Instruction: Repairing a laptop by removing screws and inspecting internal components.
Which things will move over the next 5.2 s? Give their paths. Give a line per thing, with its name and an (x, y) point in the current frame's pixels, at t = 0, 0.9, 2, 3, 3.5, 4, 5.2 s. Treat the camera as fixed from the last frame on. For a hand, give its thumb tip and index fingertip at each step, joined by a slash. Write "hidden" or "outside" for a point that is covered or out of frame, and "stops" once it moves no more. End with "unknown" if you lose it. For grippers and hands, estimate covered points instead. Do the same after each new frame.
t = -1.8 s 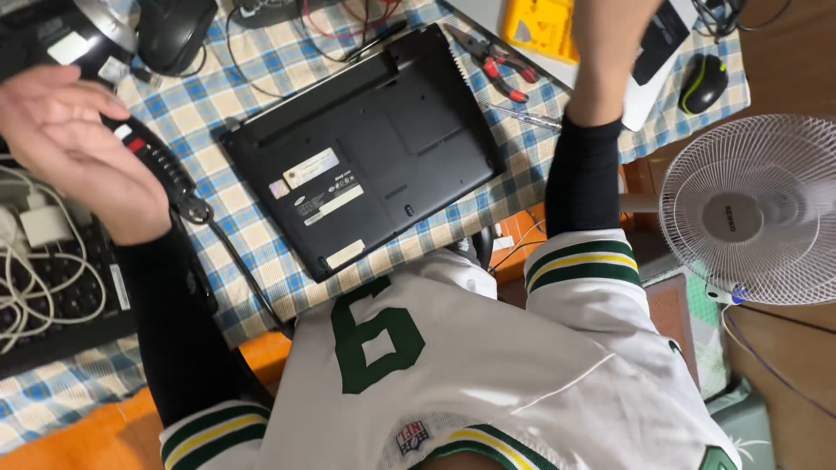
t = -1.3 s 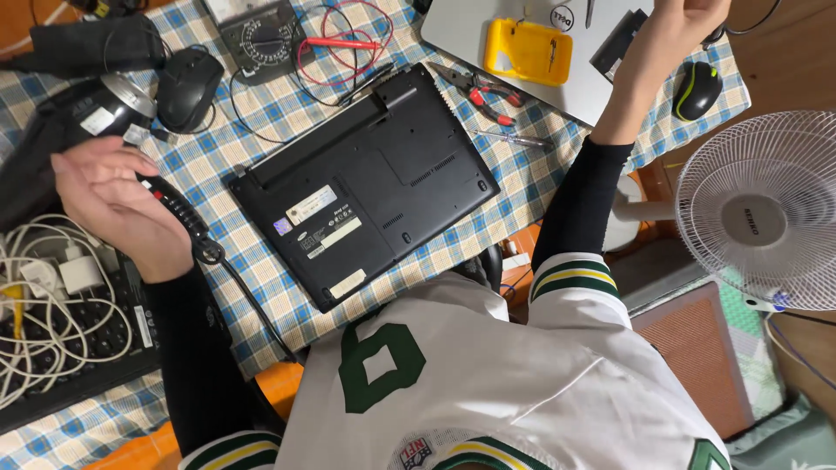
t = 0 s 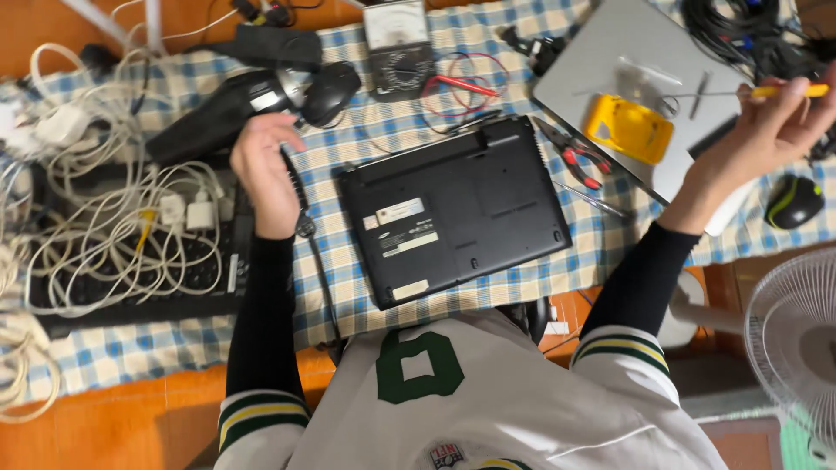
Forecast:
yellow and red screwdriver: (745, 93) (492, 110) (485, 112) (494, 104) (492, 110) stops
left hand: (253, 126)/(291, 122) (369, 179)/(358, 177) (369, 183)/(356, 179) (373, 196)/(346, 184) stops
right hand: (795, 91)/(829, 74) (530, 67)/(525, 59) (524, 71)/(519, 64) (534, 64)/(530, 60) (529, 68)/(525, 61) (528, 68)/(524, 61) (536, 72)/(532, 63)

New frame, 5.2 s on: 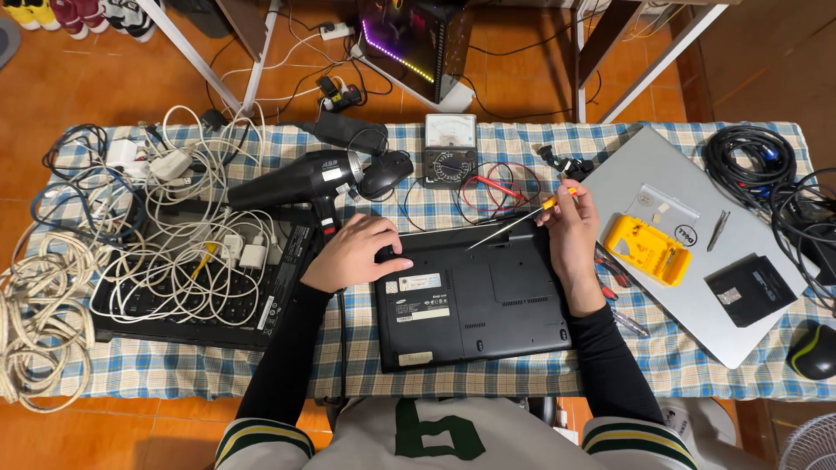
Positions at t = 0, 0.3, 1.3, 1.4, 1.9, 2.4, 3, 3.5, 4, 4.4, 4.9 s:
yellow and red screwdriver: (526, 217) (529, 215) (522, 214) (522, 213) (520, 215) (529, 209) (524, 249) (509, 272) stops
left hand: (410, 270)/(392, 257) (410, 269)/(392, 257) (408, 268)/(391, 254) (408, 266)/(391, 255) (408, 268)/(390, 257) (409, 267)/(393, 254) (427, 335)/(394, 263) (445, 355)/(389, 268) (446, 348)/(391, 269) (444, 346)/(393, 269) (444, 340)/(392, 264)
right hand: (566, 190)/(562, 182) (566, 189)/(562, 183) (559, 184)/(557, 176) (559, 185)/(556, 176) (556, 186)/(553, 179) (564, 178)/(562, 170) (556, 227)/(561, 204) (554, 259)/(563, 239) (541, 265)/(552, 244) (534, 267)/(544, 242) (536, 262)/(548, 236)

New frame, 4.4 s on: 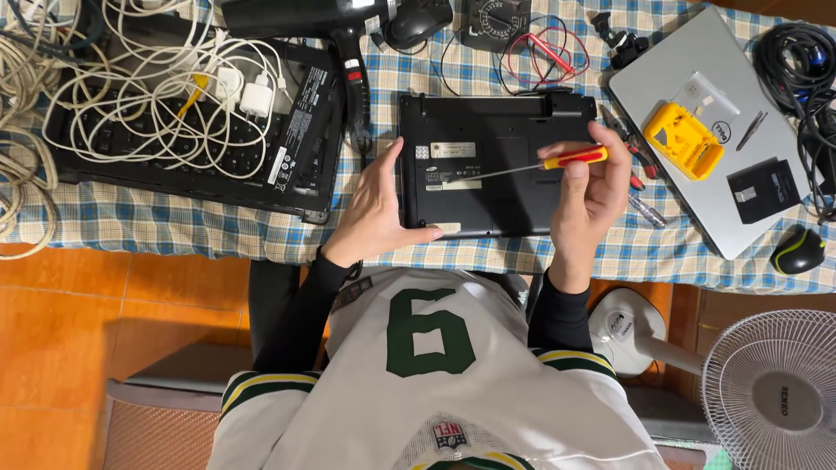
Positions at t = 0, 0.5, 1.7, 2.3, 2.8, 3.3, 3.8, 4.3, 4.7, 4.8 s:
yellow and red screwdriver: (529, 167) (535, 160) (424, 229) (435, 239) (448, 242) (445, 240) (435, 241) (434, 251) hidden hidden
left hand: (438, 235)/(394, 141) (440, 230)/(393, 133) (441, 240)/(401, 138) (432, 256)/(407, 151) (433, 258)/(411, 156) (433, 258)/(411, 158) (388, 242)/(378, 192) (443, 285)/(458, 287) (441, 286)/(455, 288) (437, 289)/(453, 292)
right hand: (575, 160)/(592, 131) (581, 154)/(602, 125) (433, 255)/(432, 230) (456, 248)/(446, 246) (462, 241)/(454, 231) (452, 238)/(443, 225) (444, 251)/(440, 239) (442, 265)/(429, 254) (441, 266)/(430, 250) (442, 268)/(434, 248)

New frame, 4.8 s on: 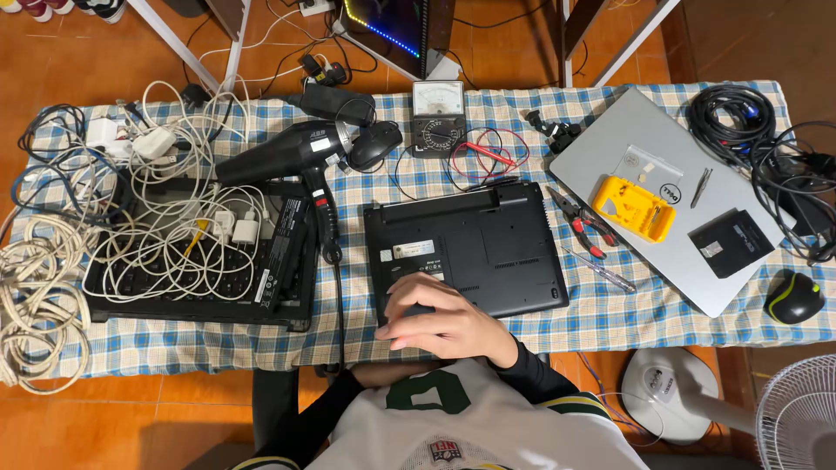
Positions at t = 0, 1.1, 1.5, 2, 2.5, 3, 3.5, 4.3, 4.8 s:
yellow and red screwdriver: hidden (398, 313) (410, 315) (413, 314) (420, 311) (422, 313) (417, 317) stops
left hand: (430, 365)/(449, 364) (360, 248)/(361, 240) (392, 257)/(384, 236) (394, 265)/(388, 238) (396, 265)/(388, 237) (394, 267)/(390, 242) (396, 266)/(397, 244) stops
right hand: (395, 352)/(385, 336) (407, 337)/(394, 320) (419, 319)/(405, 308) (415, 319)/(403, 309) (421, 320)/(414, 305) (425, 320)/(422, 303) (420, 329)/(417, 315) (426, 322)/(417, 307) (418, 332)/(417, 318)

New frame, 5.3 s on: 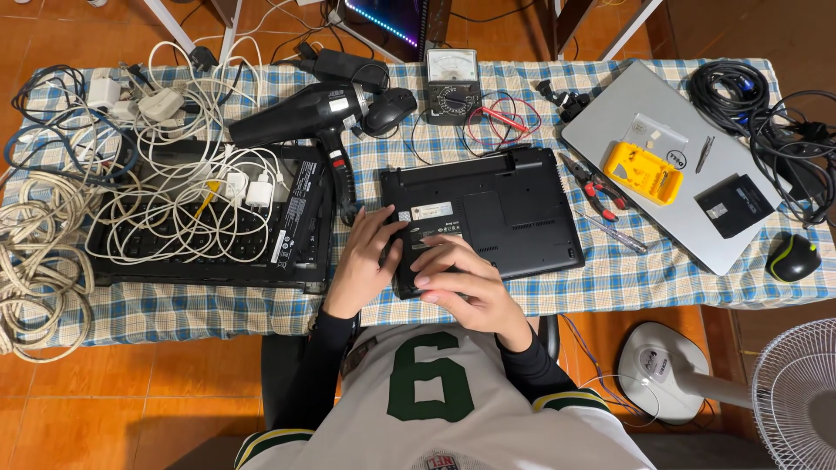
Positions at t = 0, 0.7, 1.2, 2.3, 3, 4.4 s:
right hand: (422, 300)/(421, 286) (427, 292)/(416, 275) (420, 301)/(418, 284) (422, 301)/(423, 284) (426, 295)/(423, 279) (431, 283)/(426, 262)

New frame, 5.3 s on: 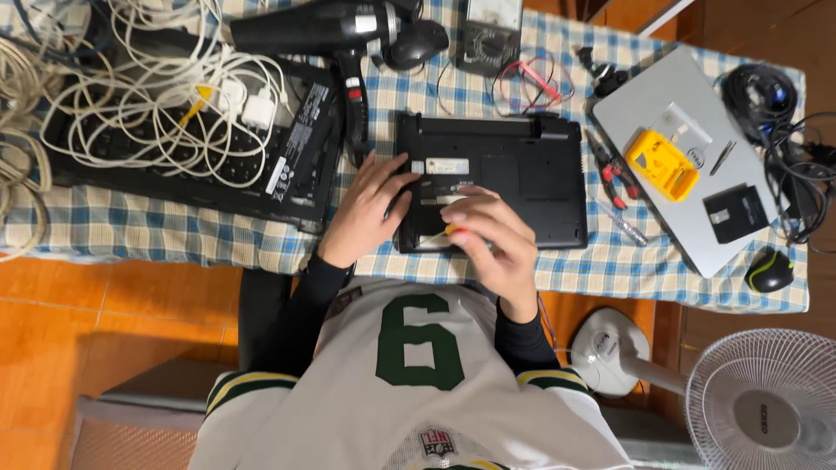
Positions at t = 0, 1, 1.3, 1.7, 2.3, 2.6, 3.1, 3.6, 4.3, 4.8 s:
yellow and red screwdriver: (444, 234) (443, 233) (444, 232) (439, 239) (438, 247) stops
right hand: (451, 233)/(453, 215) (455, 246)/(453, 234) (458, 242)/(458, 217) (444, 246)/(439, 225) (436, 262)/(441, 235) (445, 250)/(444, 232) (441, 253)/(444, 234) stops

